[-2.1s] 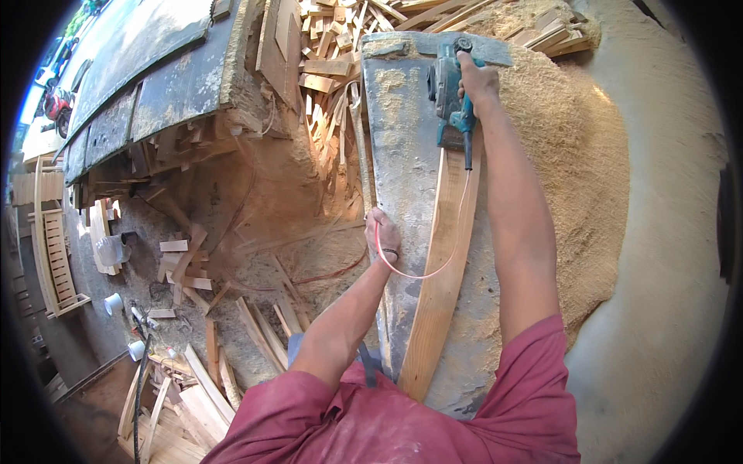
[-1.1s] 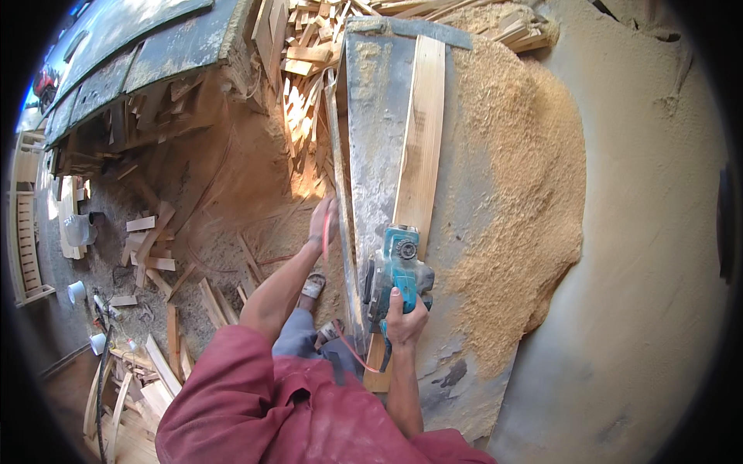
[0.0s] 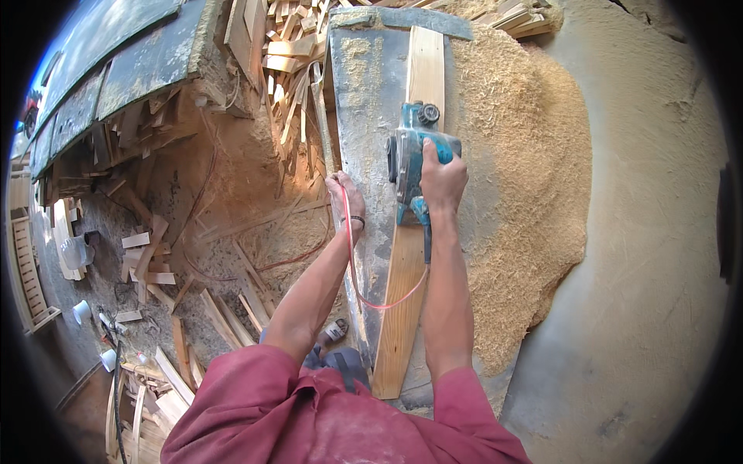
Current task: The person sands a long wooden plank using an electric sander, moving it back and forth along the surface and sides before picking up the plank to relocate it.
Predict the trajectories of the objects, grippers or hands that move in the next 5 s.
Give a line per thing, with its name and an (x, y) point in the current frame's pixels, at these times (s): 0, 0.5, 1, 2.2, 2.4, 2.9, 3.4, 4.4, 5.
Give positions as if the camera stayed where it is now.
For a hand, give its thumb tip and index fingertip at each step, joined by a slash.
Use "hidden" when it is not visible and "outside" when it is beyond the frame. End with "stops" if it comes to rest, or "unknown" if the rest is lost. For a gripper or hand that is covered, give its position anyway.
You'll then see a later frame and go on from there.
teal electric planer: (420, 157) (416, 100) (417, 64) (425, 65) (429, 240) (424, 389) (418, 433) (379, 410) (384, 391)
orange power cord: (369, 305) (381, 283) (388, 254) (383, 268) (360, 335) (333, 381) (327, 387) (311, 393) (323, 401)
left hand: (339, 172)/(340, 177) (339, 176)/(339, 181) (340, 178)/(340, 184) (336, 182)/(338, 189) (339, 174)/(341, 181) (294, 318)/(293, 311) (274, 361)/(273, 356) (271, 371)/(267, 372) (269, 366)/(269, 369)
right hand: (428, 142)/(428, 161) (426, 77)/(426, 97) (423, 33)/(428, 52) (449, 51)/(442, 63) (474, 231)/(460, 236) (456, 386)/(447, 387) (443, 430)/(436, 430) (370, 418)/(376, 417) (377, 398)/(383, 396)

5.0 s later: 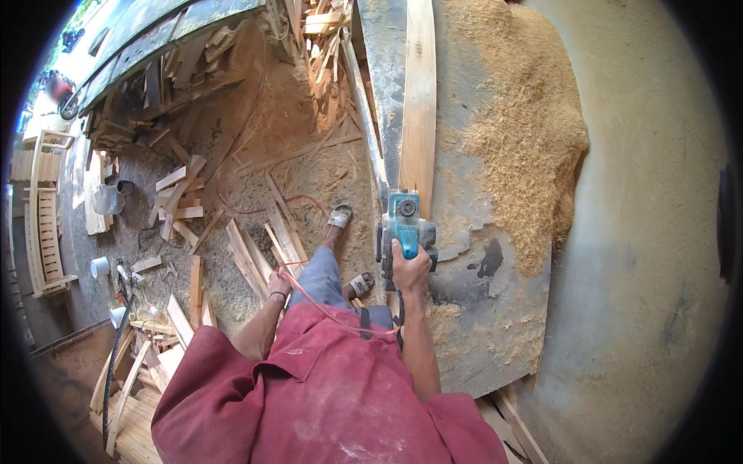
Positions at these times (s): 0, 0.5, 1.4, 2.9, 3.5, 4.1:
teal electric planer: (405, 235) (413, 175) (426, 81) (450, 344) (449, 321) (413, 306)
long wooden plank: (419, 122) (419, 122) (419, 122) (406, 138) (408, 113) (408, 123)
orange power cord: (337, 320) (346, 300) (365, 208) (364, 311) (370, 317) (361, 301)
left hand: (283, 267)/(283, 277) (282, 263)/(284, 272) (290, 252)/(289, 252) (407, 250)/(391, 222) (416, 190)/(404, 165) (426, 159)/(426, 130)
right hand: (396, 240)/(403, 249) (407, 172)/(413, 183) (425, 61)/(430, 79) (473, 340)/(462, 345) (458, 321)/(451, 332) (404, 320)/(409, 324)

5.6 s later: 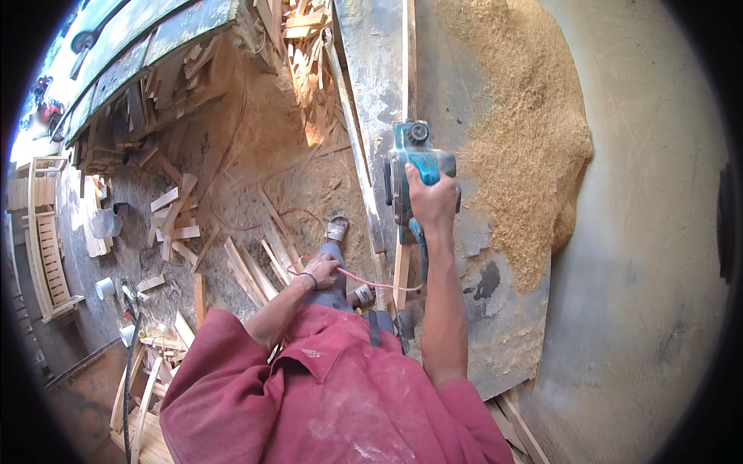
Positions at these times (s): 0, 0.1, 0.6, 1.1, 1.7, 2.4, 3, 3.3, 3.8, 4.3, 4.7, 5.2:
teal electric planer: (419, 176) (419, 153) (424, 69) (418, 20) outside outside outside (416, 3) (412, 48) (427, 158) (454, 269) (416, 340)
orange power cord: (377, 284) (376, 269) (373, 207) (388, 152) (404, 108) (407, 71) (404, 101) (393, 125) (368, 175) (342, 232) (326, 253) (319, 299)
left hand: (333, 275)/(339, 268) (325, 264)/(326, 257) (317, 149)/(315, 155) (350, 64)/(349, 75) (348, 66)/(349, 78) (349, 67)/(349, 77) (350, 65)/(350, 75) (355, 65)/(355, 75) (316, 143)/(323, 150) (306, 223)/(302, 221) (285, 227)/(283, 219) (284, 270)/(290, 255)
right hand: (412, 167)/(417, 182) (412, 141)/(419, 157) (415, 50)/(423, 70) (419, 4)/(423, 19) outside outside outside outside (401, 26)/(416, 45) (450, 138)/(447, 158) (481, 263)/(469, 275) (416, 349)/(414, 358)

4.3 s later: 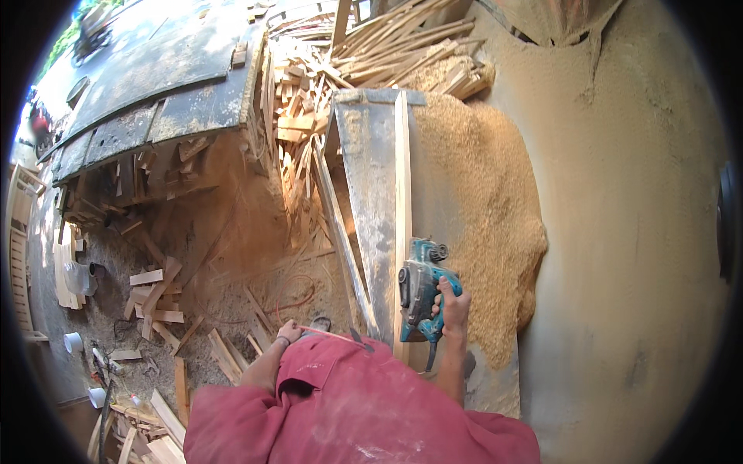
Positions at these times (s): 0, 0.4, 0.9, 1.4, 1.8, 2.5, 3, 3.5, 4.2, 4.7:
teal electric planer: (425, 290) (445, 363) (418, 417) (406, 419) (411, 404) (415, 355) (418, 302) (414, 227) (406, 138) (405, 99)
orange power cord: (334, 335) (322, 355) (318, 393) (360, 432) (366, 429) (393, 419) (376, 371) (383, 306) (382, 208) (383, 179)
left hand: (302, 328)/(296, 325) (285, 332)/(281, 324) (285, 369)/(289, 356) (396, 325)/(407, 312) (386, 319)/(411, 307) (362, 401)/(374, 388) (359, 373)/(358, 368) (344, 299)/(342, 290) (354, 186)/(343, 176) (358, 187)/(341, 180)
right hand: (443, 276)/(439, 289) (466, 357)/(457, 366) (420, 424)/(418, 430) (404, 428)/(404, 432) (409, 410)/(410, 417) (413, 355)/(415, 360) (415, 289)/(417, 302) (416, 209)/(420, 227) (408, 120)/(412, 136) (405, 80)/(409, 94)

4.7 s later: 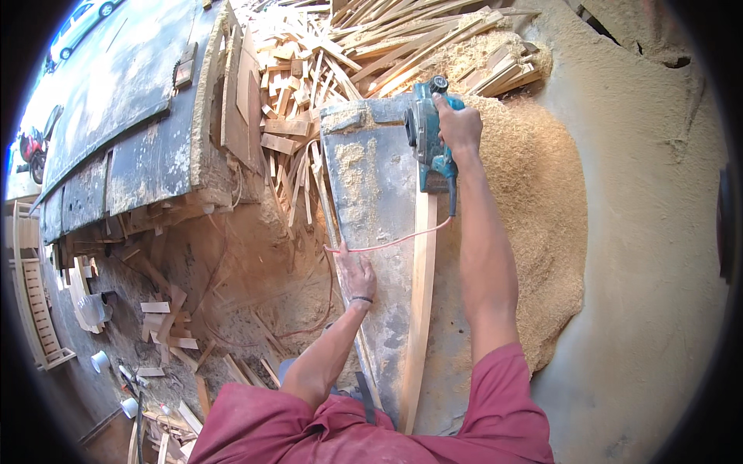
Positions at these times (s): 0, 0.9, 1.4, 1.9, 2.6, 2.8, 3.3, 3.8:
teal electric planer: (434, 131) (474, 304) (465, 443) outside (439, 438) (442, 436) (441, 436) (443, 427)
long wooden plank: (424, 249) (424, 249) (424, 249) (424, 249) (387, 281) (383, 289) (383, 285) (403, 264)
orange power cord: (397, 241) (396, 332) (362, 430) (354, 434) (382, 455) hidden hidden hidden
left hand: (362, 257)/(340, 243) (358, 255)/(341, 239) (322, 387)/(320, 381) (339, 417)/(344, 408) (390, 431)/(393, 416) (387, 441)/(390, 429) (383, 439)/(385, 429) (389, 425)/(389, 413)
right hand: (434, 96)/(440, 122) (524, 307)/(505, 308) (495, 453)/(484, 450) outside (447, 444)/(442, 447) (448, 444)/(443, 447) (450, 442)/(445, 444) (458, 428)/(459, 424)

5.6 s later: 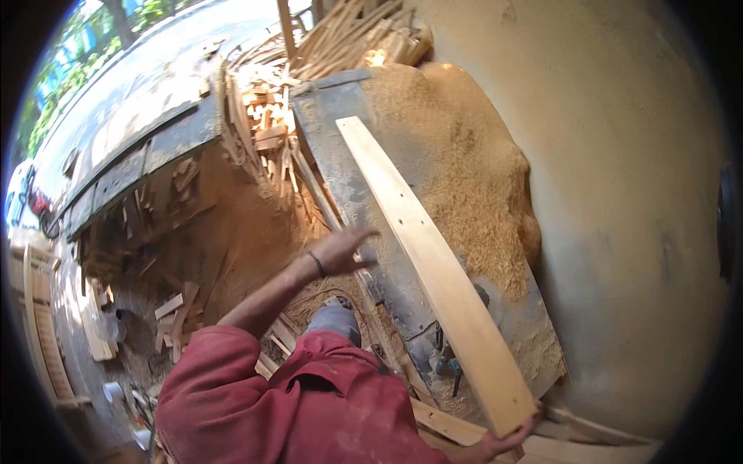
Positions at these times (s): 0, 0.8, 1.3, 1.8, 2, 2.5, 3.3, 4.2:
long wooden plank: (432, 261) (452, 354) (477, 463) outside outside hidden hidden (457, 434)
left hand: (375, 268)/(378, 240) (368, 223)/(407, 210) (363, 338)/(376, 328) (374, 407)/(399, 403) (389, 424)/(416, 421) outside (249, 368)/(312, 400) outside
right hand: (531, 419)/(535, 400) outside unknown

